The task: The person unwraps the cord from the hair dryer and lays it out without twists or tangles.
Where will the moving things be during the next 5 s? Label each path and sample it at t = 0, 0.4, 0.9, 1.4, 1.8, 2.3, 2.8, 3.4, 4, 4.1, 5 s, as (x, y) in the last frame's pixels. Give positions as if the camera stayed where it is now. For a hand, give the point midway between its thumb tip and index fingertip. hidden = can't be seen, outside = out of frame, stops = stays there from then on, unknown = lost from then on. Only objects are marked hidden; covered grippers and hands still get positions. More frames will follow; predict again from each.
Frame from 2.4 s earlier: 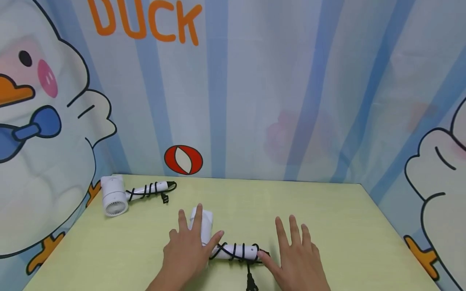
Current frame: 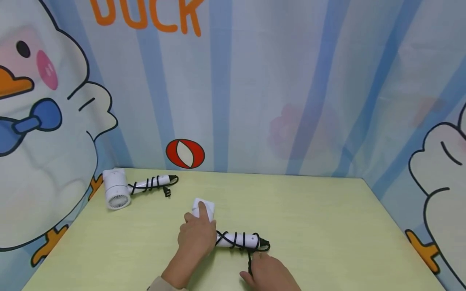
white hair dryer with black cord: (221, 239) (221, 239) (221, 240) (213, 234) (209, 231) (209, 237) (209, 238) (210, 237) (208, 232) (207, 231) (205, 226)
left hand: (209, 206) (208, 207) (209, 207) (203, 204) (199, 202) (201, 204) (201, 205) (201, 204) (199, 201) (198, 200) (196, 197)
right hand: (247, 260) (248, 261) (249, 261) (266, 257) (281, 241) (278, 223) (277, 216) (277, 213) (275, 221) (275, 223) (271, 235)

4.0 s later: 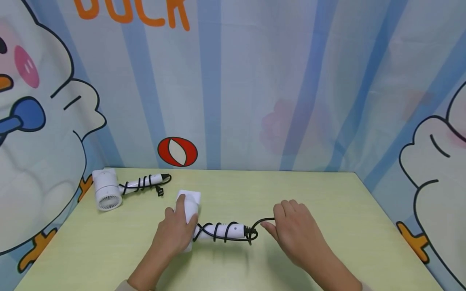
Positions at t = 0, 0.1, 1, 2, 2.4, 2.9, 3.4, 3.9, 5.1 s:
white hair dryer with black cord: (201, 231) (200, 231) (199, 226) (199, 222) (198, 222) (199, 222) (200, 222) (199, 223) (200, 227)
right hand: (269, 219) (269, 220) (265, 232) (263, 239) (265, 237) (266, 234) (269, 226) (272, 220) (277, 204)

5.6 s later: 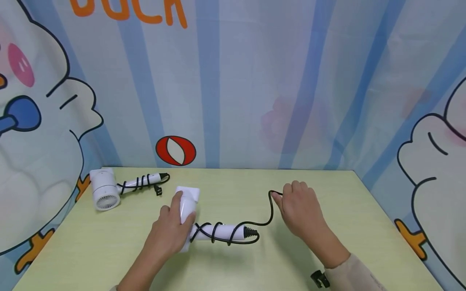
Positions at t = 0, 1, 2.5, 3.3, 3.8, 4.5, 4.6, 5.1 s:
right hand: (278, 196) (279, 194) (273, 210) (272, 220) (272, 227) stops

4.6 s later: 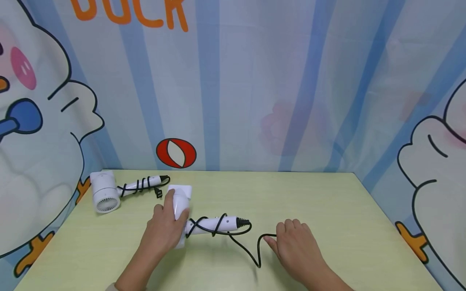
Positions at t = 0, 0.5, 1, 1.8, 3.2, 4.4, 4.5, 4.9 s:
white hair dryer with black cord: (194, 226) (193, 227) (193, 227) (193, 229) (191, 233) (187, 235) stops
right hand: (272, 233) (273, 232) (272, 229) (271, 221) (282, 202) (289, 196) (290, 196) (288, 200)

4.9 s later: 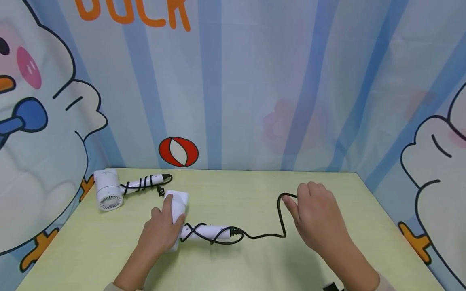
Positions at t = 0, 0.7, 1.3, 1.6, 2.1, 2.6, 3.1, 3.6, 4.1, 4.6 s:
right hand: (289, 199) (282, 213) (280, 221) (284, 225) (295, 228) (308, 229) (317, 226) (323, 222) (318, 216) (276, 214)

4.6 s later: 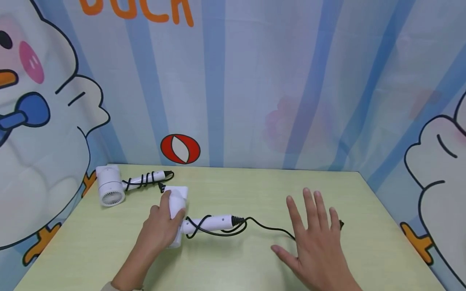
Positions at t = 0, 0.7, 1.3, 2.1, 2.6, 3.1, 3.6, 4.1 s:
right hand: (279, 213) (273, 204) (264, 216) (271, 223) (269, 218) (271, 208) (272, 199) (274, 193)

